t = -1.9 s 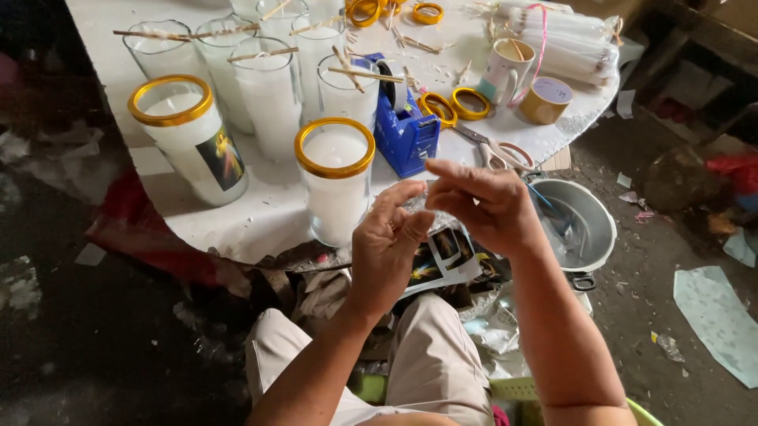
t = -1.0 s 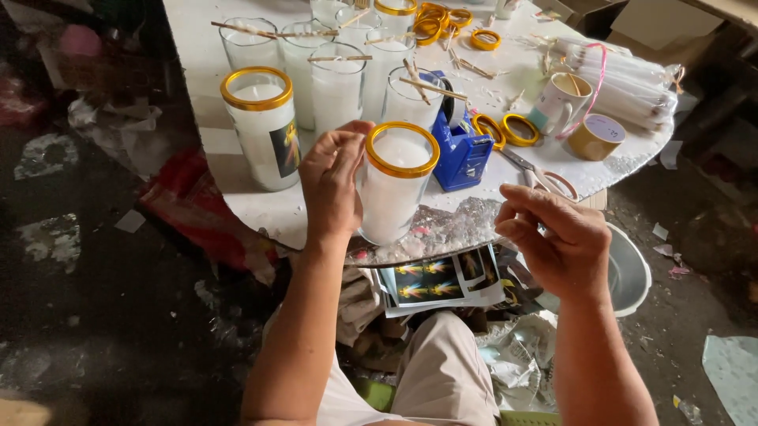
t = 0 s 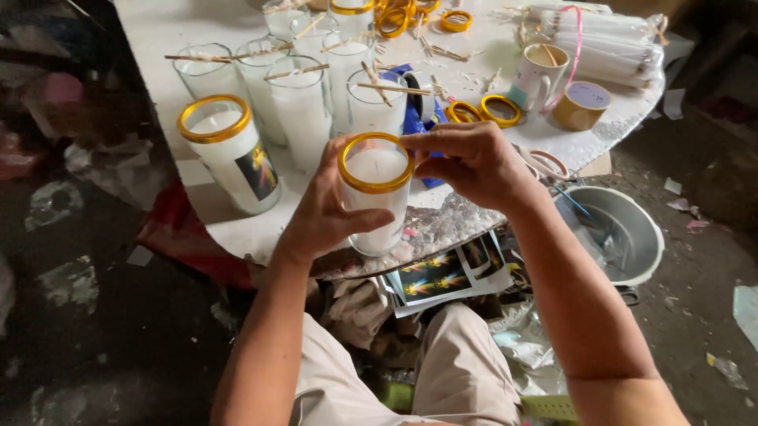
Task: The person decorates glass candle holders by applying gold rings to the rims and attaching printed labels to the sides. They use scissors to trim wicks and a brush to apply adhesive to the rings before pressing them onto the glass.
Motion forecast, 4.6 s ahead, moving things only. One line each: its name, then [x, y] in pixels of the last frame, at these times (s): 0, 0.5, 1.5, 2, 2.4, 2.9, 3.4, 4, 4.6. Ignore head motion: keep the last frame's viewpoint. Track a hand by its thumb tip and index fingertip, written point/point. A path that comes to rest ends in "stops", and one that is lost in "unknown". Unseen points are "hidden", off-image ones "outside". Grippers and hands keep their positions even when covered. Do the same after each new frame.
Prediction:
gold-rimmed glass candle without label: [377, 195] [356, 186] [358, 200] [350, 195] [345, 181] [355, 200] [336, 174] stops
left hand: [396, 220]/[360, 137] [390, 192]/[317, 130] [381, 218]/[327, 137] [380, 238]/[334, 170] [363, 222]/[333, 178] [363, 220]/[344, 194] [359, 210]/[323, 170] [358, 210]/[314, 167] [355, 206]/[303, 166]
right hand: [408, 168]/[398, 143] [417, 213]/[409, 193] [392, 168]/[377, 138] [402, 221]/[404, 193] [531, 250]/[533, 240] [489, 296]/[489, 293] [470, 307]/[470, 300] [475, 305]/[475, 299] [487, 197]/[488, 192]

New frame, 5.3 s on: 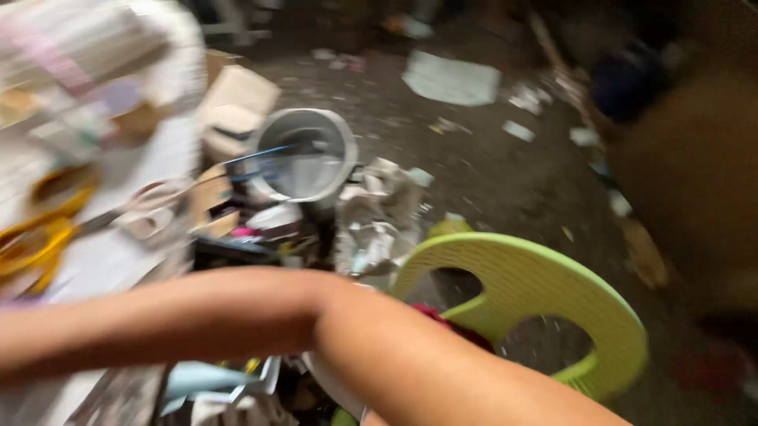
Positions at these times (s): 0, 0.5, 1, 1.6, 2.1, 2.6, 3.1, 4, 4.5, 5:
scissors: [140, 209] [127, 203] [114, 197] outside outside outside outside [91, 191] stops
gold ring: [30, 243] [30, 243] [30, 243] [30, 243] [30, 243] [30, 243] [30, 243] [15, 226] [24, 224] [43, 217]

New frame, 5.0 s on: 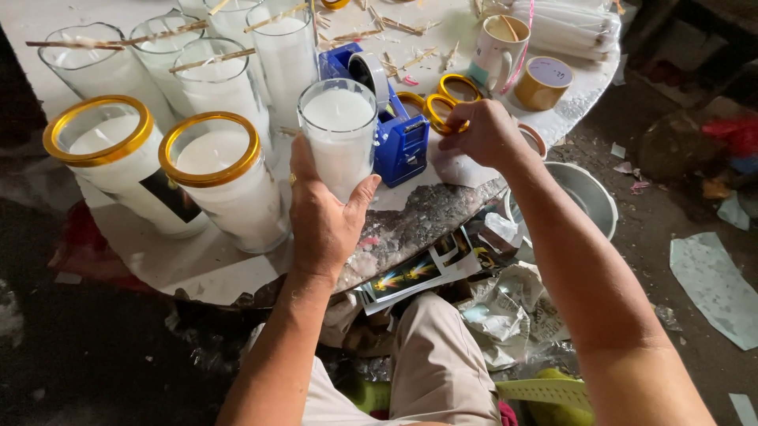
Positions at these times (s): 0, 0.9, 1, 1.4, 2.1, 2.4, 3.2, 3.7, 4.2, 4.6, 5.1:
plain white glass candle: [340, 136] [341, 136] [340, 137] [345, 136] [366, 193] [372, 183] [357, 206] [344, 204] [353, 201] [355, 207] [357, 210]
gold ring: [445, 114] [434, 109] [437, 105] [490, 104] [429, 109] [455, 160] [425, 166] [414, 134] [355, 188] [375, 160] [411, 130]
blue tape dispenser: [386, 118] [384, 109] [384, 109] [412, 93] stops
left hand: [374, 173]/[297, 129] [374, 175]/[294, 130] [372, 176]/[295, 133] [379, 185]/[304, 138] [376, 242]/[316, 181] [373, 231]/[331, 165] [375, 244]/[306, 200] [360, 246]/[309, 210] [356, 253]/[312, 213] [355, 256]/[322, 218] [363, 256]/[320, 217]
right hand: [434, 146]/[447, 131] [387, 169]/[421, 131] [388, 158]/[424, 133] [469, 138]/[479, 134] [415, 138]/[405, 141] [441, 194]/[436, 178] [415, 198]/[414, 181] [409, 164]/[407, 163] [363, 222]/[364, 232] [379, 180]/[369, 185] [403, 168]/[399, 174]

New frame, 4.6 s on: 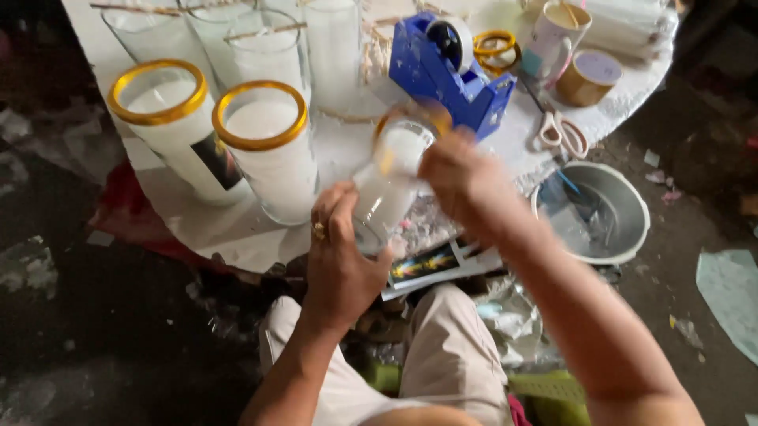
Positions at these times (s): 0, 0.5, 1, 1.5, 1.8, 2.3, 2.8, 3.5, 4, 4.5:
plain white glass candle: [388, 186] [392, 189] [393, 194] [381, 191] [378, 202] [372, 195] [369, 203] stops
gold ring: [412, 140] [451, 112] [447, 124] [398, 198] [452, 143] [410, 177] [468, 137] [453, 132] [377, 202] [463, 120]
left hand: [384, 235]/[357, 193] [393, 234]/[355, 192] [401, 238]/[351, 193] [381, 241]/[340, 190] [384, 248]/[338, 196] [376, 251]/[331, 196] [374, 258]/[323, 201] stops
right hand: [414, 160]/[403, 165] [439, 150]/[433, 156] [454, 149]/[435, 146] [409, 233]/[397, 242] [436, 189]/[423, 186] [413, 209]/[407, 212] [452, 167]/[446, 171] [439, 164]/[433, 171] [389, 236]/[365, 242] [447, 147]/[439, 138]

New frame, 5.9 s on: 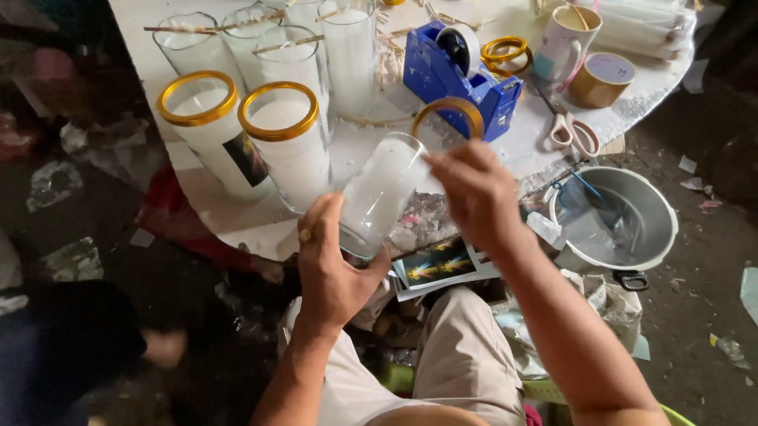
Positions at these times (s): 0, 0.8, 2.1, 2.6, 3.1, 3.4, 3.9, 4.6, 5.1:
plain white glass candle: [381, 195] [386, 196] [425, 154] [408, 167] [372, 201] [374, 201] [377, 198] [373, 205] [369, 207]
gold ring: [448, 129] [405, 150] [431, 127] [476, 126] [457, 161] [390, 205] [462, 114] [473, 142] [429, 157]
left hand: [384, 241]/[344, 193] [382, 245]/[347, 197] [458, 184]/[371, 99] [440, 191]/[357, 116] [384, 243]/[326, 200] [384, 245]/[327, 208] [383, 246]/[331, 207] [382, 256]/[328, 210] [392, 258]/[321, 193]
right hand: [439, 168]/[422, 165] [410, 186]/[397, 193] [437, 168]/[417, 173] [482, 164]/[452, 166] [445, 192]/[432, 181] [399, 235]/[377, 239] [449, 145]/[440, 141] [456, 170]/[447, 158] [422, 194]/[415, 206]

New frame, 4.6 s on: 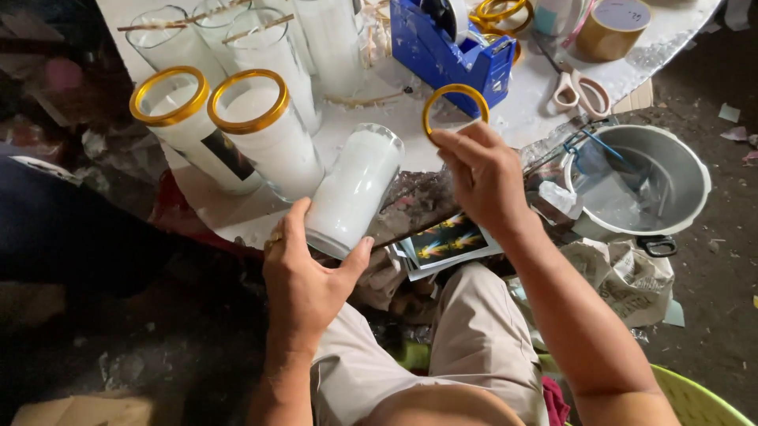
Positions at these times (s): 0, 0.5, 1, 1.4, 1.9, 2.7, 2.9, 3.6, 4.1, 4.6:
plain white glass candle: [353, 191] [347, 194] [364, 200] [389, 199] [398, 142] [388, 152] stops
gold ring: [456, 115] [405, 135] [423, 119] [427, 82] [415, 78] [387, 100] [385, 98] [387, 105] [389, 89] [389, 101]
left hand: [367, 243]/[307, 200] [375, 244]/[297, 183] [304, 236]/[323, 192] [400, 239]/[394, 164] [434, 191]/[388, 108] [419, 162]/[367, 79] [419, 159]/[359, 71] [419, 157]/[366, 82] [418, 158]/[347, 65] [425, 161]/[357, 72]
right hand: [440, 147]/[428, 134] [400, 175]/[395, 188] [435, 140]/[428, 129] [442, 109]/[433, 100] [434, 110]/[426, 111] [407, 120]/[404, 116] [402, 124]/[399, 117] [399, 133]/[406, 128] [412, 117]/[414, 111] [404, 127]/[405, 125]

